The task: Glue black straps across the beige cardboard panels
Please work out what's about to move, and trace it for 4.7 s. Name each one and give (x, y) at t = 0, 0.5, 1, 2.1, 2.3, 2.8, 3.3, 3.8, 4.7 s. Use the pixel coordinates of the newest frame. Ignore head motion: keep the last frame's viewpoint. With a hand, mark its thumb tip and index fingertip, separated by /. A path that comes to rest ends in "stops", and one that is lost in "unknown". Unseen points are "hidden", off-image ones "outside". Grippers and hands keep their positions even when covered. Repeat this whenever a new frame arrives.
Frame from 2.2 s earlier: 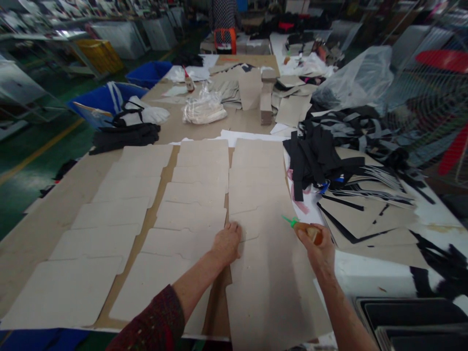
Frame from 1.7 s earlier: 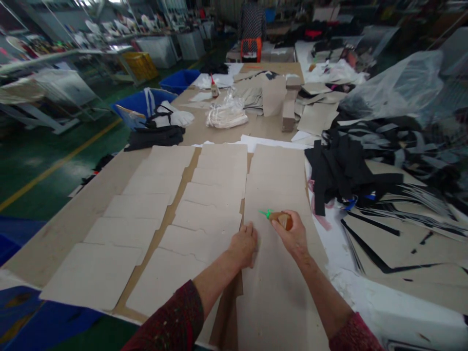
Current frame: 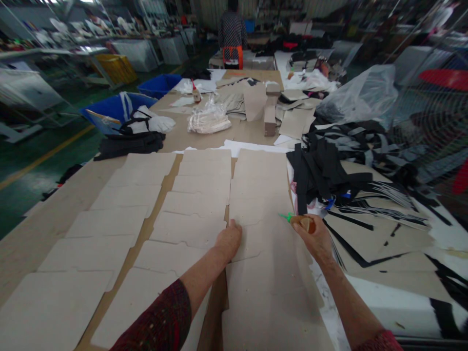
amber glue bottle with green nozzle: (303, 223) (304, 222) hidden (289, 192) (276, 192) (257, 193) (260, 192) (272, 185) (293, 174)
left hand: (232, 235)/(237, 232) (232, 236)/(237, 232) (232, 235)/(237, 231) (234, 234)/(238, 229) (231, 219)/(236, 218) (233, 209)/(236, 207) (234, 208)/(236, 205) (232, 207)/(235, 204) (232, 187)/(236, 188)

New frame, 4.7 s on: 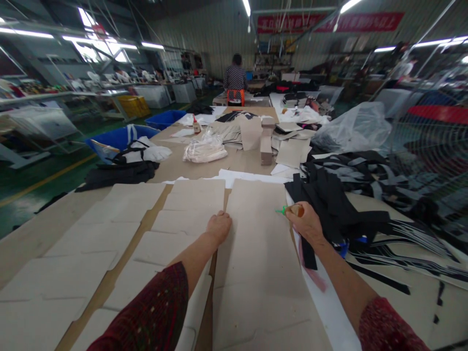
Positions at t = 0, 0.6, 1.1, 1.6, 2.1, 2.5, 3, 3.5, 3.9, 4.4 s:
amber glue bottle with green nozzle: (295, 211) (294, 208) (256, 208) (254, 205) (268, 202) (292, 192) (290, 190) (272, 189) (257, 188) (252, 185)
right hand: (288, 211)/(295, 207) (286, 208)/(294, 204) (250, 210)/(257, 204) (248, 207)/(253, 202) (263, 200)/(269, 198) (284, 192)/(293, 189) (282, 191)/(290, 188) unknown

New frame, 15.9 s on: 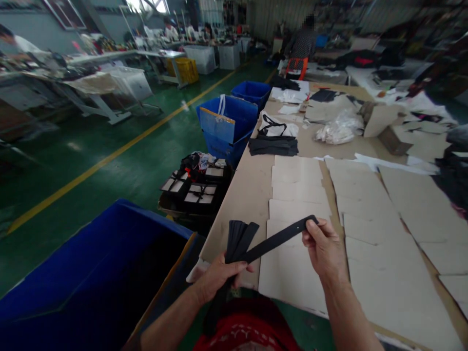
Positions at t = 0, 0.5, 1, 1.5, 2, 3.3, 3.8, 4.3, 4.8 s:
bundle of black straps: (229, 268) (241, 272) (255, 260) (256, 259) (257, 259) (260, 259) (262, 274) (262, 259) (262, 259)
single black strap: (276, 240) (289, 292) (300, 272) (300, 270) (302, 270) (300, 271) (305, 274) (302, 271) (301, 271)
left hand: (247, 264)/(248, 270) (254, 278)/(251, 277) (265, 264)/(262, 263) (266, 263)/(262, 262) (266, 263)/(262, 263) (264, 264)/(263, 263) (265, 278)/(263, 277) (263, 265)/(262, 264) (265, 264)/(262, 265)
right hand: (307, 221)/(310, 223) (326, 308)/(325, 307) (333, 280)/(336, 282) (332, 276)/(335, 277) stops

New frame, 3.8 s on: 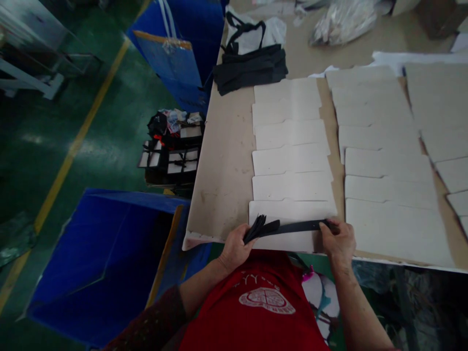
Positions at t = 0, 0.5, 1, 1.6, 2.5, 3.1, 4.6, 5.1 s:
bundle of black straps: (250, 234) (250, 219) (250, 219) (252, 218) (256, 218) (241, 220) (251, 232) (254, 230)
left hand: (253, 237)/(251, 237) (252, 224)/(251, 223) (253, 223)/(251, 224) (253, 224)/(251, 221) (259, 222)/(252, 222) (248, 221)/(248, 229) (262, 216)/(268, 232) (262, 211)/(272, 227)
right hand: (322, 223)/(327, 221) (322, 224)/(327, 221) (323, 223)/(327, 220) (323, 223)/(326, 220) (316, 223)/(321, 222) (321, 221)/(320, 220) (275, 213)/(273, 199) (283, 211)/(277, 203)

